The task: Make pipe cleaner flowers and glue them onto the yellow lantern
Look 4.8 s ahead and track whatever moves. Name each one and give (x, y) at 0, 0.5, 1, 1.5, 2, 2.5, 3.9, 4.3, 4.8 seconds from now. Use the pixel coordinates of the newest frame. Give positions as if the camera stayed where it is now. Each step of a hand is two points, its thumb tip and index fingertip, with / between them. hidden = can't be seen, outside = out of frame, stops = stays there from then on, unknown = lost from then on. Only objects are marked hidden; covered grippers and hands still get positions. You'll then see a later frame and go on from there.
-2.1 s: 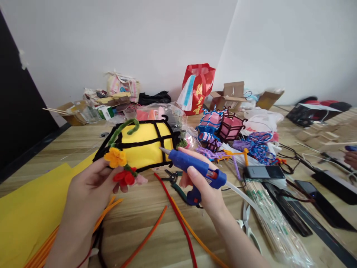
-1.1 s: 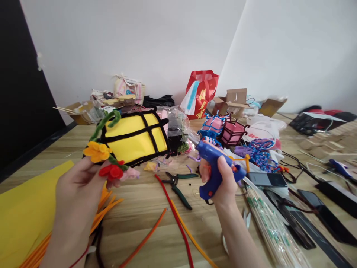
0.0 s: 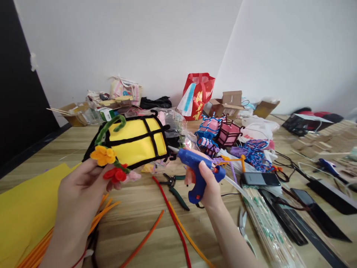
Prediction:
blue hot glue gun: (199, 168) (201, 170) (205, 178) (202, 183) (183, 197) (182, 198) (189, 185) (180, 193) (181, 189)
yellow lantern with pipe cleaner flowers: (133, 141) (138, 145) (142, 147) (141, 183) (143, 185) stops
left hand: (121, 167)/(114, 171) (126, 167)/(123, 170) (129, 169)/(125, 173) (136, 194)/(139, 203) (151, 197)/(153, 188) (146, 194)/(151, 196) (166, 252)/(182, 253) (147, 196)/(164, 182) (147, 205)/(159, 206)
right hand: (200, 162)/(185, 152) (202, 162)/(182, 159) (212, 177)/(184, 157) (203, 191)/(180, 167) (173, 216)/(171, 168) (168, 211)/(170, 167) (198, 178)/(173, 167) (183, 195)/(167, 173) (192, 177)/(165, 173)

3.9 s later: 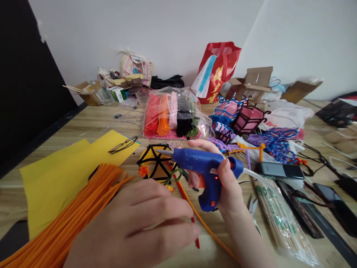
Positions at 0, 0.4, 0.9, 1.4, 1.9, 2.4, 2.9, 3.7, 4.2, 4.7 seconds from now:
blue hot glue gun: (208, 167) (198, 174) (197, 170) (197, 170) (196, 168) (201, 171) (198, 169) (195, 174) (207, 162) (208, 159)
left hand: (183, 231)/(200, 234) (160, 173)/(181, 161) (161, 182)/(175, 185) (160, 185)/(179, 186) (159, 180)/(173, 177) (165, 169)/(184, 155) (161, 180)/(173, 176) (154, 170)/(169, 161) unknown
right hand: (220, 160)/(188, 147) (204, 177)/(182, 153) (213, 159)/(179, 153) (207, 163)/(183, 155) (202, 159)/(180, 158) (207, 159)/(184, 166) (207, 152)/(181, 165) (191, 171)/(178, 162) (221, 143)/(198, 177) (218, 140)/(185, 157)

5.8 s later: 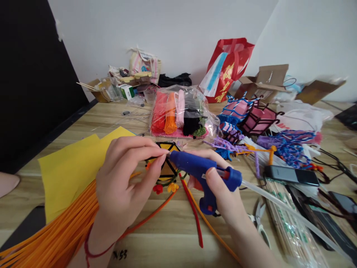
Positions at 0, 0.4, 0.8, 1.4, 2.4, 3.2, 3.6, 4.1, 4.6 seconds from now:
blue hot glue gun: (203, 170) (207, 171) (204, 168) (203, 170) (207, 166) (210, 160) (214, 155) (218, 153) (218, 154)
left hand: (159, 155)/(168, 152) (163, 163)/(178, 158) (159, 168)/(175, 167) (164, 158)/(172, 160) unknown
right hand: (200, 169)/(185, 159) (208, 159)/(187, 157) (207, 155)/(189, 163) (202, 165)/(184, 161) (214, 157)/(191, 155) (213, 150)/(195, 153) (220, 141)/(199, 146) (227, 139)/(208, 150) (226, 142)/(205, 152)

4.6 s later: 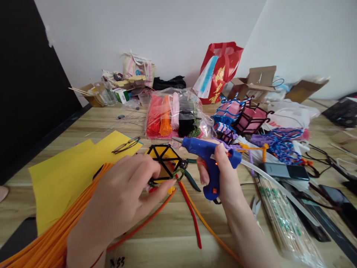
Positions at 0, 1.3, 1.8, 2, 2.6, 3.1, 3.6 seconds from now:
blue hot glue gun: (210, 155) (207, 159) (207, 159) (207, 159) (208, 160) (208, 161) (204, 161)
left hand: (164, 175)/(158, 181) (166, 185)/(165, 194) (163, 187)/(175, 183) (165, 184)/(177, 181) (166, 181)/(165, 197) (163, 189)/(163, 208) (163, 185)/(155, 209)
right hand: (215, 143)/(198, 153) (210, 147)/(191, 150) (209, 149)/(191, 150) (211, 148)/(191, 151) (213, 147)/(191, 150) (213, 149)/(191, 151) (209, 148)/(189, 151)

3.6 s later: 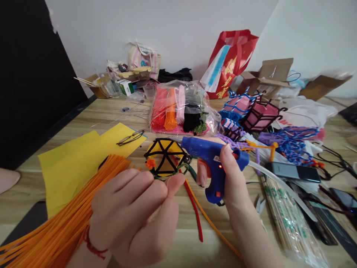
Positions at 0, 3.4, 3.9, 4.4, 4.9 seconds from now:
blue hot glue gun: (214, 156) hidden hidden (232, 146) (248, 150)
yellow lantern with pipe cleaner flowers: (166, 158) (166, 158) (166, 158) (164, 152) (182, 157)

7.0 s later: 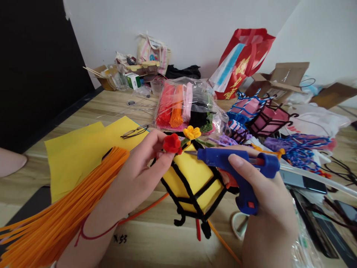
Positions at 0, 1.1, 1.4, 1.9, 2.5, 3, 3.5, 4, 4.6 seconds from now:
blue hot glue gun: (239, 165) (240, 164) (240, 164) (240, 163) (239, 161) (239, 163) (230, 165) (246, 162) (220, 167)
yellow lantern with pipe cleaner flowers: (192, 179) (193, 178) (193, 179) (192, 178) (190, 176) (189, 173) (189, 173) (186, 166) (185, 168)
left hand: (175, 148)/(172, 152) (173, 151)/(173, 153) (172, 151)/(172, 152) (173, 151)/(172, 152) (173, 151)/(172, 153) (173, 150)/(171, 150) (174, 148)/(171, 150) (170, 141)/(166, 146) (169, 141)/(166, 146)
right hand: (226, 156)/(220, 154) (226, 156)/(221, 154) (225, 156)/(220, 156) (224, 154)/(221, 157) (223, 153)/(217, 156) (221, 155)/(216, 152) (209, 166)/(209, 153) (225, 160)/(220, 146) (202, 168)/(199, 155)

